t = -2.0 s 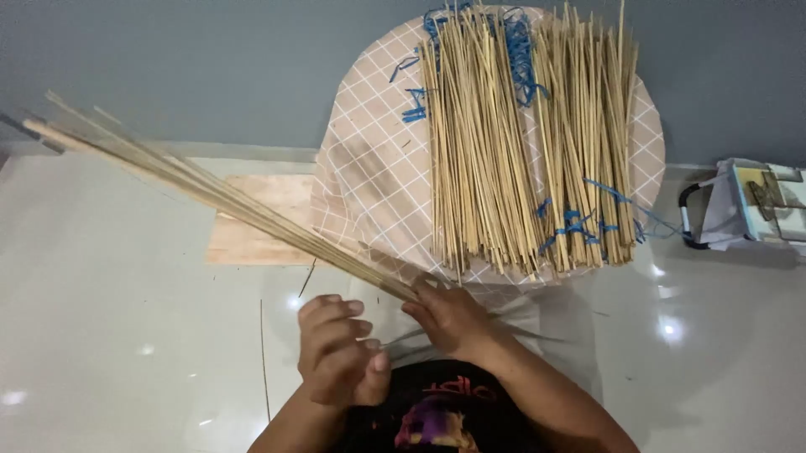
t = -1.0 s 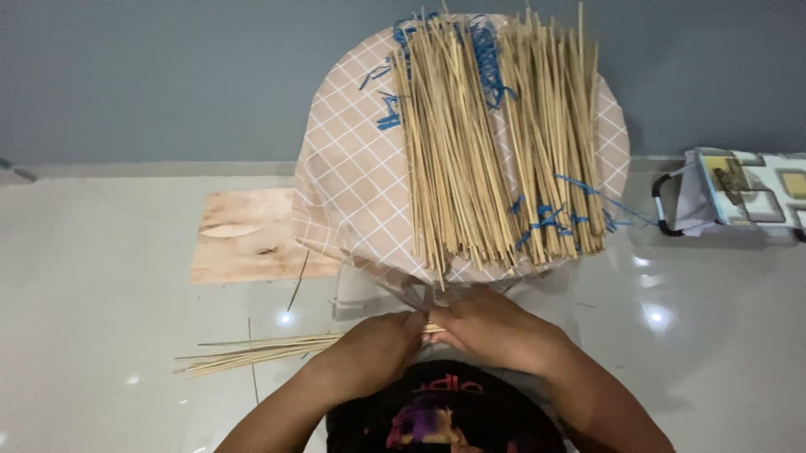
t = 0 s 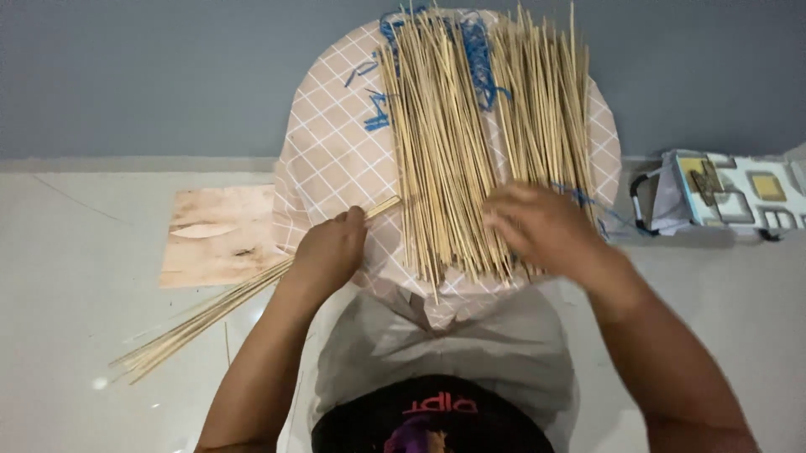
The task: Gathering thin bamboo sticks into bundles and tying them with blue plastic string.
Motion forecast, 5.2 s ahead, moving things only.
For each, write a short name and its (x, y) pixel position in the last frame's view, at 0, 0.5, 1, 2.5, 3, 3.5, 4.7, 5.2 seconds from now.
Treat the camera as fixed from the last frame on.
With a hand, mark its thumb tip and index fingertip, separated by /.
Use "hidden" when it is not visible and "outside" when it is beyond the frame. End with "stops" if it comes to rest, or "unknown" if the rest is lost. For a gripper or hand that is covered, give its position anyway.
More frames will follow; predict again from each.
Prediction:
bundle of thin bamboo sticks: (262, 281) (265, 288) (266, 283) (347, 303) (368, 330) (386, 328) (355, 327) (347, 321)
blue plastic string: hidden hidden hidden (475, 303) (509, 318) (491, 310) (474, 353) (460, 326)
left hand: (360, 227)/(356, 231) (368, 225)/(366, 229) (376, 227)/(371, 228) (454, 294)/(483, 252) (477, 339)/(497, 302) (466, 298)/(466, 243) (476, 355)/(476, 345) (457, 321)/(448, 297)
right hand: (491, 218)/(485, 212) (402, 106)/(397, 100) outside (501, 332)/(487, 323) (531, 302)/(523, 291) (537, 313)/(532, 303) (520, 321)/(489, 320) (471, 316)/(459, 310)

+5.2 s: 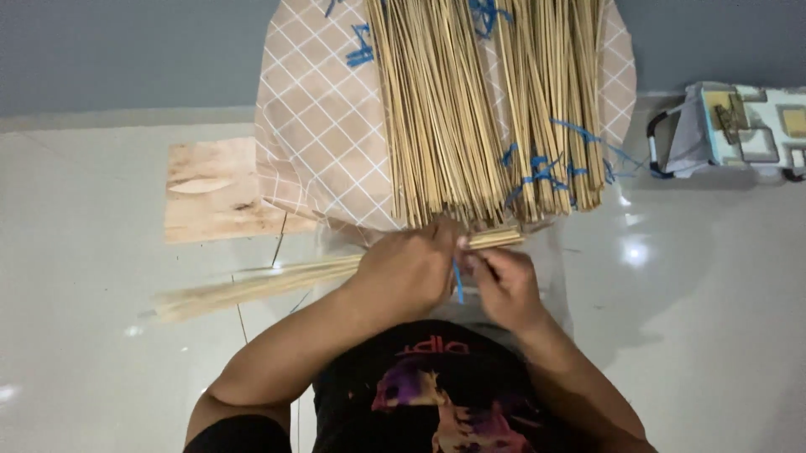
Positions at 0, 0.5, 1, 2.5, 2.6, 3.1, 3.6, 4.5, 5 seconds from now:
bundle of thin bamboo sticks: (340, 268) (365, 271) (322, 254) (447, 113) (448, 115) (434, 124) (436, 136) (435, 143) (432, 156)
blue plastic string: (457, 271) (493, 316) (456, 252) (496, 229) (491, 233) (478, 213) (476, 207) (476, 216) (459, 252)
left hand: (453, 264)/(444, 242) (484, 305)/(475, 302) (459, 258)/(442, 224) (489, 235)/(494, 219) (482, 230)/(487, 215) (467, 222)/(466, 218) (460, 218)/(461, 204) (466, 227)/(473, 218) (454, 249)/(439, 222)
right hand: (469, 262)/(457, 256) (508, 290)/(501, 292) (462, 259)/(469, 269) (508, 236)/(491, 230) (516, 250)/(482, 223) (483, 233)/(478, 219) (479, 226)/(495, 216) (475, 228)/(473, 225) (470, 248)/(464, 251)

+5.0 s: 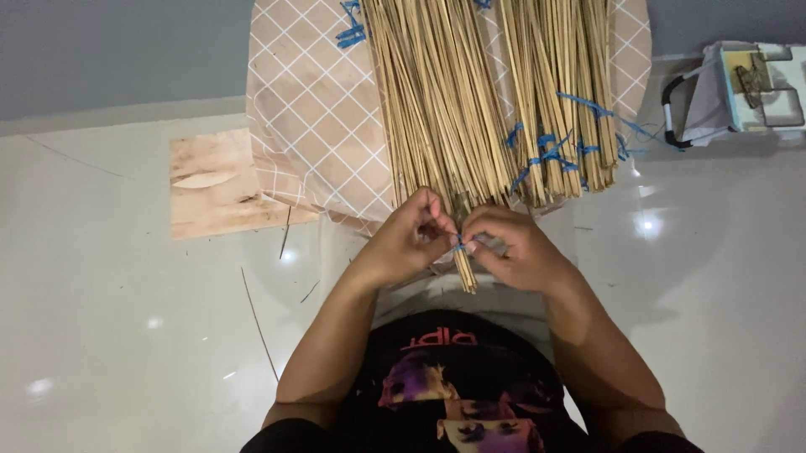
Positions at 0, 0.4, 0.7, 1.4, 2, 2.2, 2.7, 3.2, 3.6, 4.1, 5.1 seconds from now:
bundle of thin bamboo sticks: (426, 145) (425, 140) (421, 139) (421, 138) (420, 140) (418, 143) (409, 145) (415, 139) (401, 114) (426, 132) outside
blue plastic string: (458, 244) (462, 234) (459, 232) (457, 229) (456, 230) (452, 233) (439, 232) (447, 230) (430, 229) (448, 251) (677, 69)
left hand: (453, 241)/(437, 214) (451, 242)/(438, 225) (456, 246)/(457, 228) (451, 232)/(463, 226) (453, 234)/(456, 220) (448, 228)/(454, 206) (416, 208)/(413, 197) (418, 205)/(413, 192) (429, 206)/(425, 193) (386, 210)/(385, 204) (399, 166)/(397, 154)
right hand: (470, 239)/(463, 243) (476, 227)/(470, 233) (471, 229)/(465, 235) (467, 232)/(459, 234) (468, 230)/(461, 236) (459, 237)/(453, 240) (471, 255)/(466, 255) (480, 248)/(479, 249) (440, 266)/(457, 252) (454, 289)/(442, 259) (643, 72)/(626, 84)

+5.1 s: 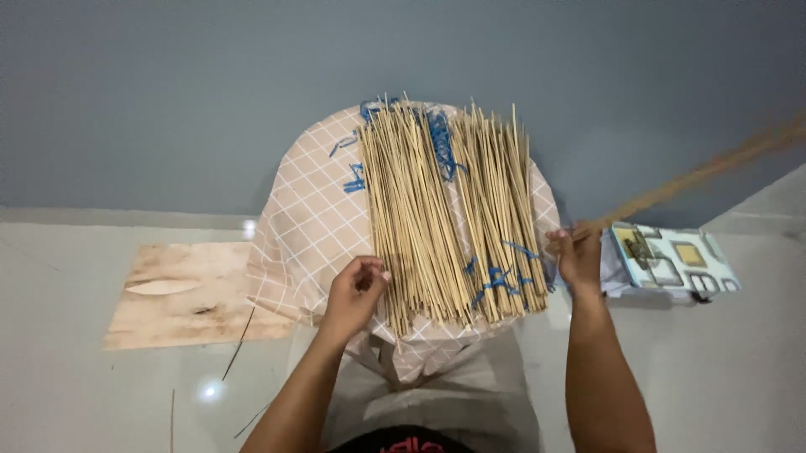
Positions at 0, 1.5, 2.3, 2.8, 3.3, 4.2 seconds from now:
bunch of thin bamboo sticks: hidden (379, 227) (368, 213) (376, 207) (367, 217) (389, 205)
left hand: (386, 277)/(385, 266) (384, 256)/(383, 263) (375, 257)/(389, 258) (382, 261)/(399, 259) (378, 263)/(392, 257) (394, 285)/(406, 280)
right hand: (561, 229)/(551, 236) (500, 349)/(505, 324) (412, 334)/(401, 317) (400, 335)/(397, 349) (396, 344)/(393, 353) (410, 331)/(402, 343)

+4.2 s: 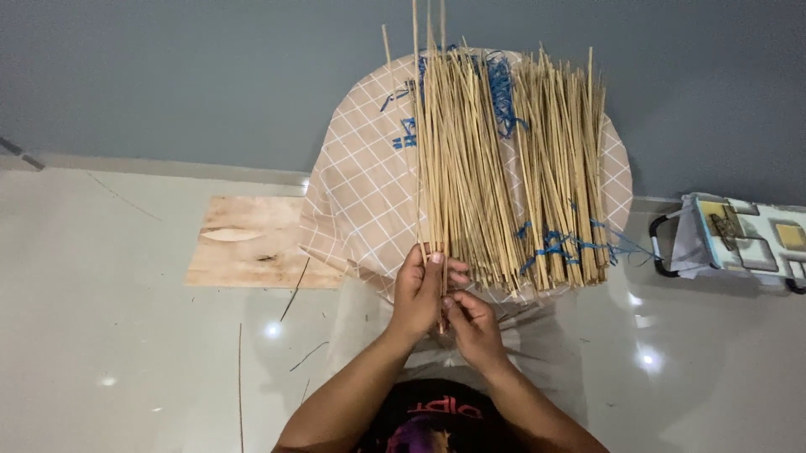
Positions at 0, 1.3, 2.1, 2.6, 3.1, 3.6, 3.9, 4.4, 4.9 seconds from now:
bunch of thin bamboo sticks: (432, 170) (476, 148) (589, 188) (591, 215) (633, 227) (662, 279) (670, 250) (638, 205) (649, 210)
left hand: (434, 254)/(446, 249) (440, 255)/(450, 265) (462, 289)/(472, 292) (456, 280)/(468, 280) (466, 286)/(477, 291) (460, 296)/(471, 277) (410, 279)/(404, 302) (416, 265)/(411, 269) (434, 202)/(423, 202)
right hand: (448, 301)/(439, 312) (487, 277)/(478, 256) (538, 264)/(515, 256) (547, 263)/(528, 260) (557, 264)/(533, 269) (627, 272)/(618, 256) (651, 214)/(622, 225) (554, 214)/(533, 223) (549, 224)/(521, 228)

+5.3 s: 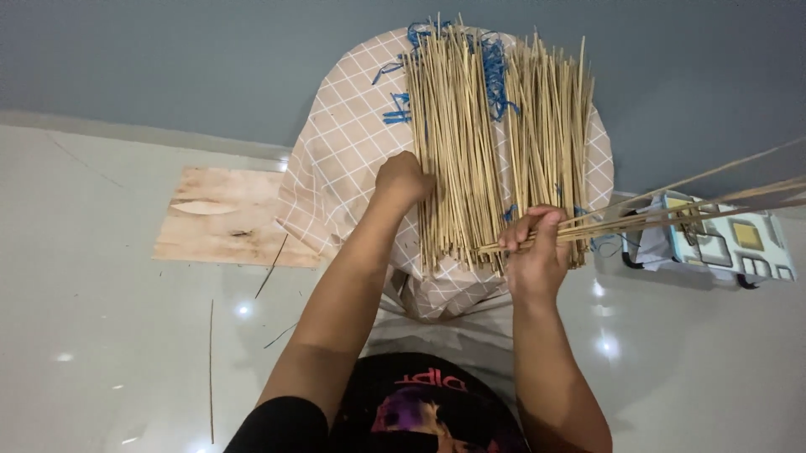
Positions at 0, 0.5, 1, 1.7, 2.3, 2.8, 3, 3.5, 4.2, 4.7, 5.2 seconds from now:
bunch of thin bamboo sticks: (645, 218) (669, 218) (592, 153) (594, 154) (615, 156) (650, 139) (623, 137) (624, 157) (650, 181) (649, 218) (633, 255)
few thin bamboo sticks: (417, 157) (413, 133) (485, 148) (509, 147) (520, 158) (522, 138) (525, 134) (542, 156) (587, 146) (644, 203) hidden
left hand: (423, 178)/(417, 182) (418, 160)/(409, 164) (451, 216)/(459, 232) (453, 242)/(459, 250) (458, 249)/(469, 264) (464, 244)/(473, 263) (464, 249)/(469, 263) (463, 256)/(467, 259) (466, 260)/(475, 269) (483, 283)/(488, 264) (410, 286)/(462, 238)
right hand: (562, 215)/(533, 213) (576, 215)/(546, 215) (473, 232)/(465, 219) (483, 231)/(474, 223) (481, 231)/(477, 236) (480, 227)/(481, 212) (469, 228)/(472, 226) (475, 233)/(467, 235) (492, 234)/(489, 239) (541, 228)/(517, 250) (702, 242)/(668, 233)

